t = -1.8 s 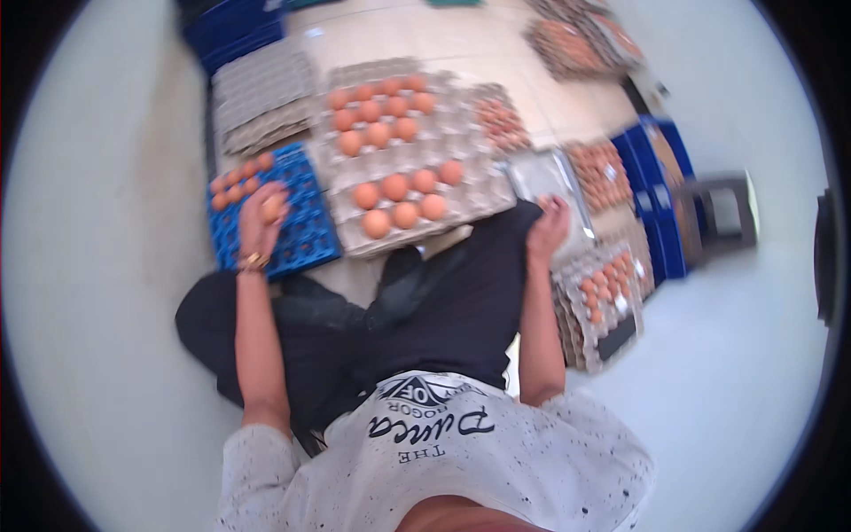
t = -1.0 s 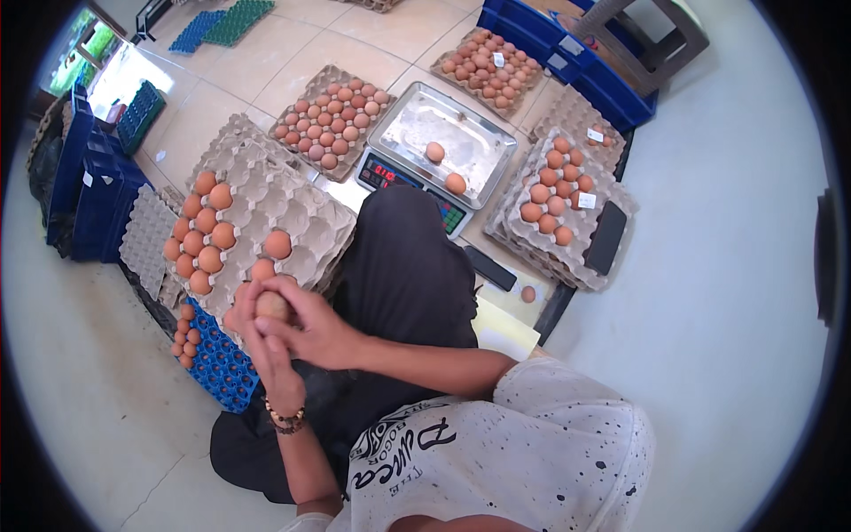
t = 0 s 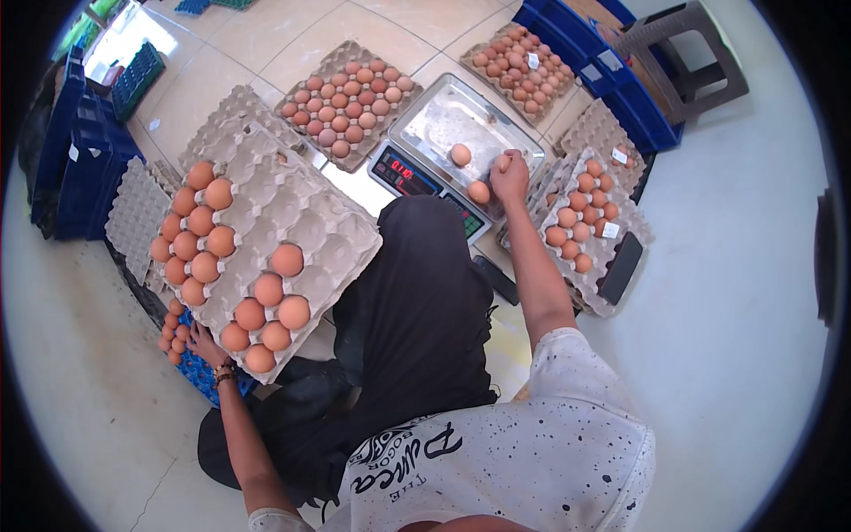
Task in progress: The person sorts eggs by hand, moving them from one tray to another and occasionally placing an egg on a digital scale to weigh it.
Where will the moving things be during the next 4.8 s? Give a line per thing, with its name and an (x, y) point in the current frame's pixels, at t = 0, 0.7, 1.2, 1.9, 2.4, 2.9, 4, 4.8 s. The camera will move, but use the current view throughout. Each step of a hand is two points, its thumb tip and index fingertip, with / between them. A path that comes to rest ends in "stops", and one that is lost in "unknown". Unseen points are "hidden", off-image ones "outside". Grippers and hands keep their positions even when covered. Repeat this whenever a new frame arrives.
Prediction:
brown egg: (504, 164) (506, 157) (506, 157) (506, 157) (505, 158) (490, 145) (331, 119) (231, 172)
brown egg: (460, 156) (407, 109) (350, 83) (371, 69) (371, 69) (371, 69) hidden hidden
left hand: (205, 330)/(191, 320) (206, 334)/(195, 329) (221, 339)/(200, 333) (214, 347)/(200, 340) (228, 344)/(215, 333) (221, 344)/(208, 332) (219, 314)/(203, 308) (219, 315)/(204, 307)
right hand: (494, 166)/(507, 152) (413, 97)/(399, 100) (340, 74)/(343, 74) (464, 81)/(465, 82) (500, 165)/(506, 147) (481, 150)/(492, 136) (337, 129)/(333, 97) (308, 95)/(322, 92)

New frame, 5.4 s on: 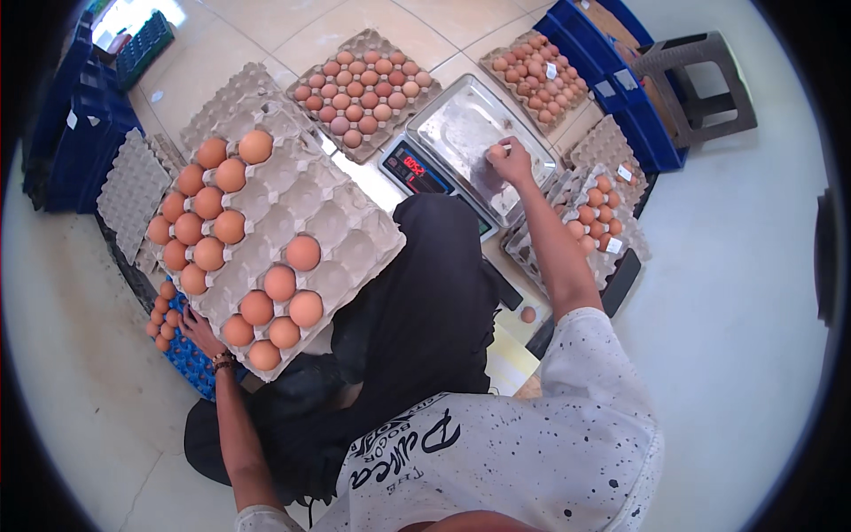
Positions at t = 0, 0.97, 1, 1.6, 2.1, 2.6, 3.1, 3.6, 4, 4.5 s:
brown egg: (497, 153) (290, 160) (281, 166) stops
brown egg: (168, 290) (168, 290) (168, 290) (175, 276) (197, 389) (251, 380) (257, 199) stops
brown egg: (173, 318) (173, 318) (173, 318) (173, 318) (173, 318) (173, 314) (172, 307) (191, 387) (473, 120) (514, 144)
brown egg: (168, 331) (168, 331) (168, 331) (168, 331) (168, 331) (168, 331) (168, 331) (168, 331) (171, 323) (175, 315)
left hand: (200, 313)/(189, 299) (217, 288)/(202, 282) (215, 288)/(202, 283) (189, 272)/(178, 252) (206, 385)/(184, 352) (186, 318)/(177, 299) (183, 316)/(165, 297) (216, 375)/(183, 323) (180, 319)/(171, 315) (180, 308)/(166, 314)
right hand: (495, 152)/(510, 146) (316, 155)/(305, 136) (324, 154)/(312, 138) (414, 189)/(407, 176) (228, 405)/(188, 379) (262, 386)/(241, 354) (269, 208)/(257, 169) (237, 358)/(192, 331) (463, 120)/(474, 96) (503, 147)/(515, 133)

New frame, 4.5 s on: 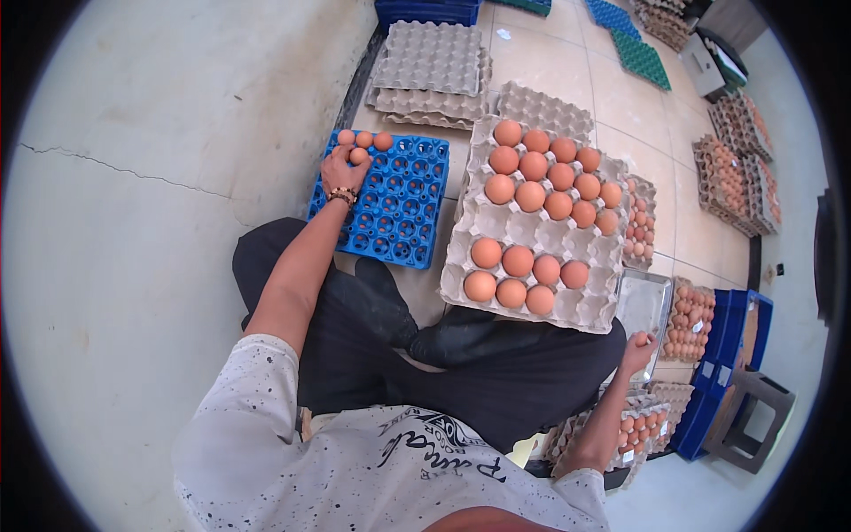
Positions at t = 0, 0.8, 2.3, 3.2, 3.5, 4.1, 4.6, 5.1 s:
brown egg: (648, 340) hidden (648, 344) (648, 344) (641, 342) (590, 244) (580, 242) (580, 242)
brown egg: (338, 154) (336, 192) (493, 278) (612, 355) stops
brown egg: (358, 156) (381, 183) (498, 218) stops
brown egg: (383, 141) (383, 141) (383, 141) (383, 141) (383, 141) (383, 141) (384, 141) (367, 102)
left hand: (372, 159)/(354, 146) (301, 184)/(363, 161) (492, 294)/(495, 241) (365, 152)/(360, 130) (377, 161)/(370, 139) (379, 153)/(373, 128) (395, 145)/(390, 135) (372, 100)/(370, 91)
right hand: (639, 335)/(651, 335) (648, 322)/(664, 325) (487, 307)/(519, 262) (630, 346)/(640, 351) (640, 342)/(649, 335) (587, 256)/(605, 237) (616, 294)/(617, 284) (598, 285)/(607, 274)

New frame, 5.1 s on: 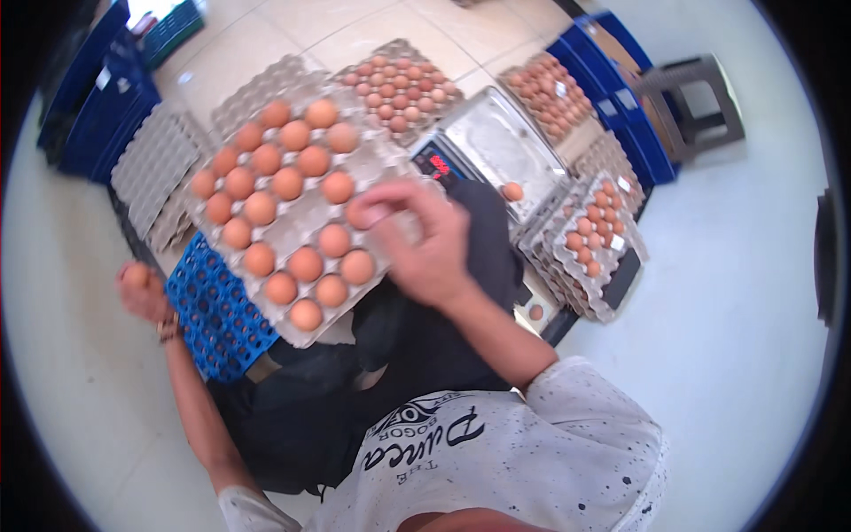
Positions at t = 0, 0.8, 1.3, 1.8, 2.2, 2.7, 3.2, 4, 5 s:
brown egg: (511, 192) (511, 192) (511, 192) (515, 186) (502, 159) (374, 159) stops
brown egg: (137, 275) (538, 144) (524, 169) (539, 165) (539, 165) (539, 165) (539, 165) (539, 165) (343, 189)
brown egg: hidden (276, 287) hidden hidden hidden hidden hidden (505, 179) hidden
left hand: (140, 265)/(133, 261) (209, 283)/(229, 246) outside unknown
right hand: (377, 216)/(374, 198) (530, 142)/(532, 137) (516, 169)/(531, 166) (510, 189)/(513, 177) (526, 168)/(504, 129) (388, 161)/(376, 139) (439, 360)/(384, 333) (496, 186)/(505, 173) (358, 204)/(355, 165)

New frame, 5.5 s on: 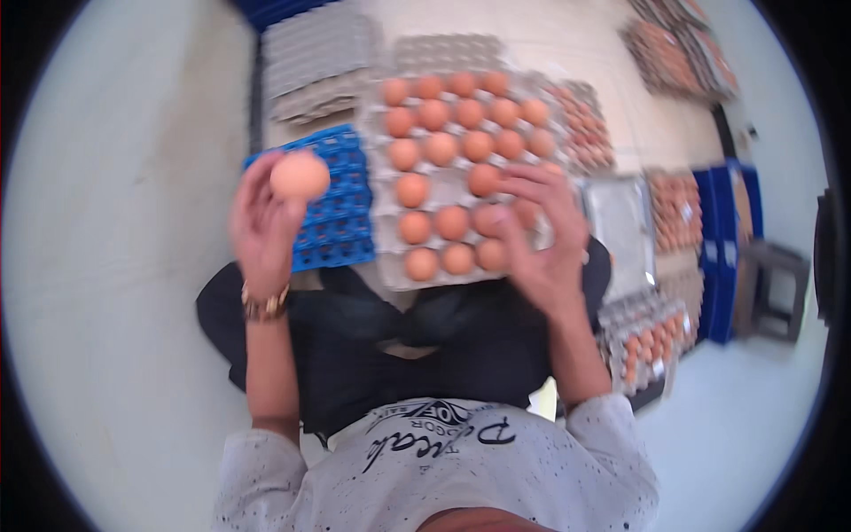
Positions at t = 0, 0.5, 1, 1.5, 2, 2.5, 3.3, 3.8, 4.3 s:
brown egg: hidden (606, 253) (606, 253) (612, 249) (552, 205) (543, 206) stops
brown egg: (299, 177) (677, 276) (627, 270) (640, 273) (640, 273) (640, 273) (640, 273) (640, 273) (622, 244)
blue plastic egg tray: (319, 206) (319, 206) (270, 207) (292, 198) (281, 195) (325, 167) hidden outside outside
left hand: (299, 202)/(276, 156) (270, 133)/(249, 120) (291, 204)/(260, 177) (321, 202)/(276, 171) (304, 202)/(255, 176) (340, 292)/(242, 195) (340, 334)/(316, 304) (281, 263)/(263, 229) (285, 232)/(266, 206)
right hand: (494, 217)/(506, 183) (662, 274)/(657, 262) (603, 269)/(617, 266) (608, 245)/(614, 238) (547, 212)/(562, 197) (417, 359)/(434, 297) outside (670, 217)/(662, 206) (616, 234)/(623, 243)

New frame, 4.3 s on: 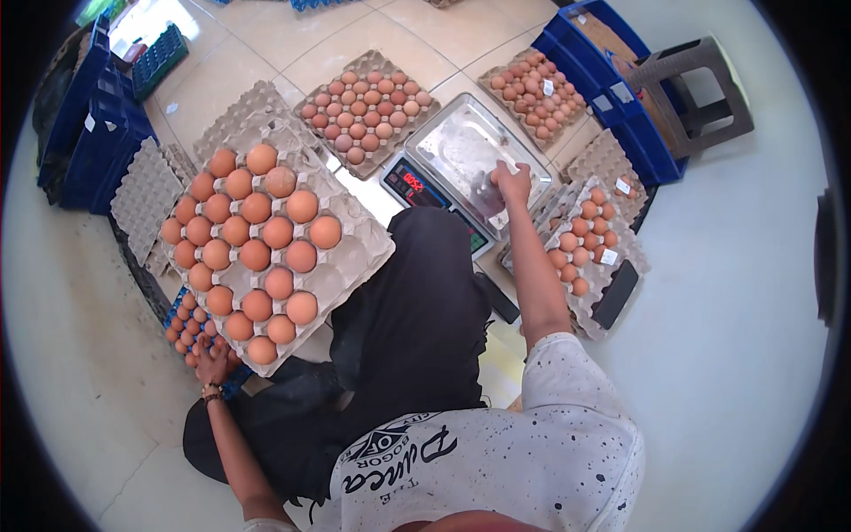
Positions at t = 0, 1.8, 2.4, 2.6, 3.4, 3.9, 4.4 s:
brown egg: (497, 176) (318, 294) (330, 277) stops
pale pinkish egg: (257, 326) (257, 326) (257, 326) (257, 326) (227, 387) (331, 390) (322, 388)
brown egg: (244, 314) (244, 314) (244, 314) (244, 314) (244, 314) (247, 309) (226, 350)
left hand: (223, 346)/(199, 334) (275, 320)/(224, 295) (271, 327)/(244, 309) (271, 328)/(250, 311) (245, 398)/(220, 371) (257, 322)/(241, 303) (233, 363)/(224, 332)
right hand: (500, 164)/(516, 166) (343, 293)/(332, 266) (357, 324)/(353, 319) (357, 337)/(352, 334) (274, 387)/(263, 370) (317, 383)/(318, 386) (317, 375)/(309, 379)

